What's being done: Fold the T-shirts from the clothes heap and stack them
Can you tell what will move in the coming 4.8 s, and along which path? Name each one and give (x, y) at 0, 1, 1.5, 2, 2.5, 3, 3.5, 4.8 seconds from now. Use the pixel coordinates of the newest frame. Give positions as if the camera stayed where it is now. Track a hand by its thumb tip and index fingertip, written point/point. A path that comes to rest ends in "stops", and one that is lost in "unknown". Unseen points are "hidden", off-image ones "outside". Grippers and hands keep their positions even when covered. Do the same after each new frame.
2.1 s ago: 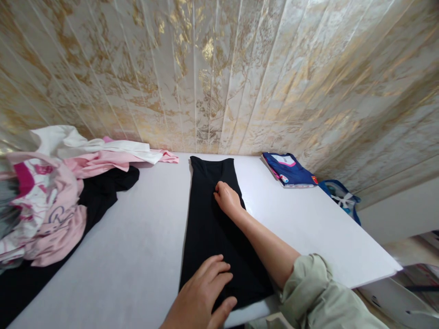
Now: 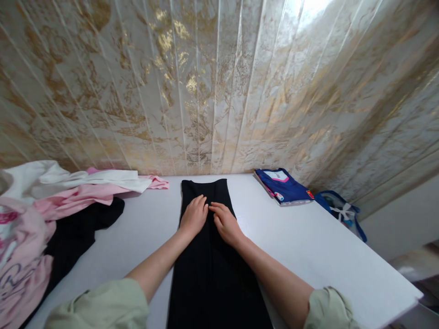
black T-shirt: (211, 258) (213, 259) (211, 256) (211, 247) (211, 250) (210, 259) stops
left hand: (207, 203)/(206, 196) (212, 206)/(215, 201) (205, 193)/(208, 190) (208, 189)/(210, 183) (206, 188)/(205, 180) (206, 201)/(199, 190) (202, 212)/(206, 209) (205, 212)/(207, 211)
right hand: (215, 214)/(208, 204) (216, 196)/(218, 187) (211, 212)/(213, 199) (211, 213)/(213, 199) (211, 213)/(213, 199) (210, 213)/(212, 199) (216, 207)/(210, 202) (212, 210)/(210, 208)

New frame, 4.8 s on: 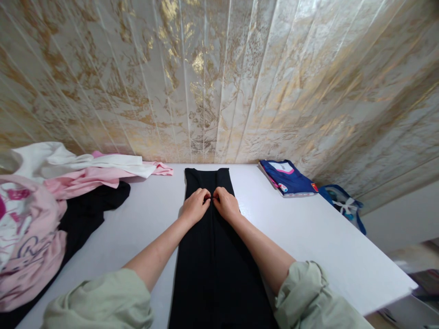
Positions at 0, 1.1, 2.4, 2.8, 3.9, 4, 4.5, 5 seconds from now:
black T-shirt: (213, 243) (213, 251) (216, 251) (218, 256) (218, 249) (218, 251) (220, 258) (218, 259)
left hand: (208, 200)/(210, 199) (214, 223)/(213, 229) outside/(222, 295) (217, 237)/(220, 221) outside/(235, 294) outside/(235, 317) outside/(225, 289) outside
right hand: (216, 198)/(214, 196) (223, 236)/(216, 225) outside/(225, 318) (232, 320)/(226, 319) (256, 294)/(246, 280) (253, 278)/(245, 262) (263, 311)/(250, 285) outside

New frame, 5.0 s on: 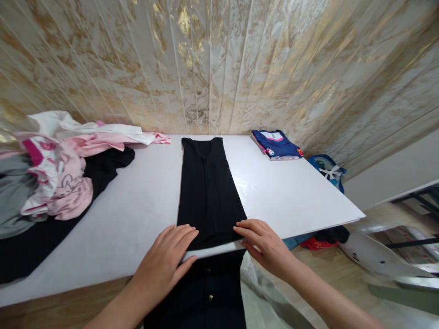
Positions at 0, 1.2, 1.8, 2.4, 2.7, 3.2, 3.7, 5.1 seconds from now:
black T-shirt: (207, 192) (205, 174) (203, 175) stops
left hand: (193, 255)/(200, 234) (189, 172)/(186, 174) (185, 188)/(179, 176) (186, 194)/(189, 191) (186, 197)/(190, 195) (186, 201)/(191, 199) (183, 194)/(185, 187) (200, 210)/(202, 187)
right hand: (247, 242)/(233, 231) (227, 169)/(228, 170) (226, 177)/(225, 162) (229, 186)/(221, 182) (231, 189)/(222, 186) (231, 193)/(223, 189) (232, 192)/(224, 184) (219, 204)/(218, 182)

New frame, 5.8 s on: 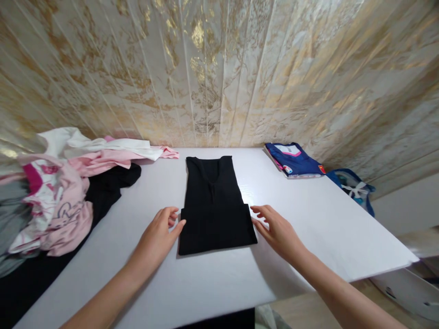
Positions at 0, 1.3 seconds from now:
left hand: (184, 220)/(180, 211) (190, 233)/(194, 213)

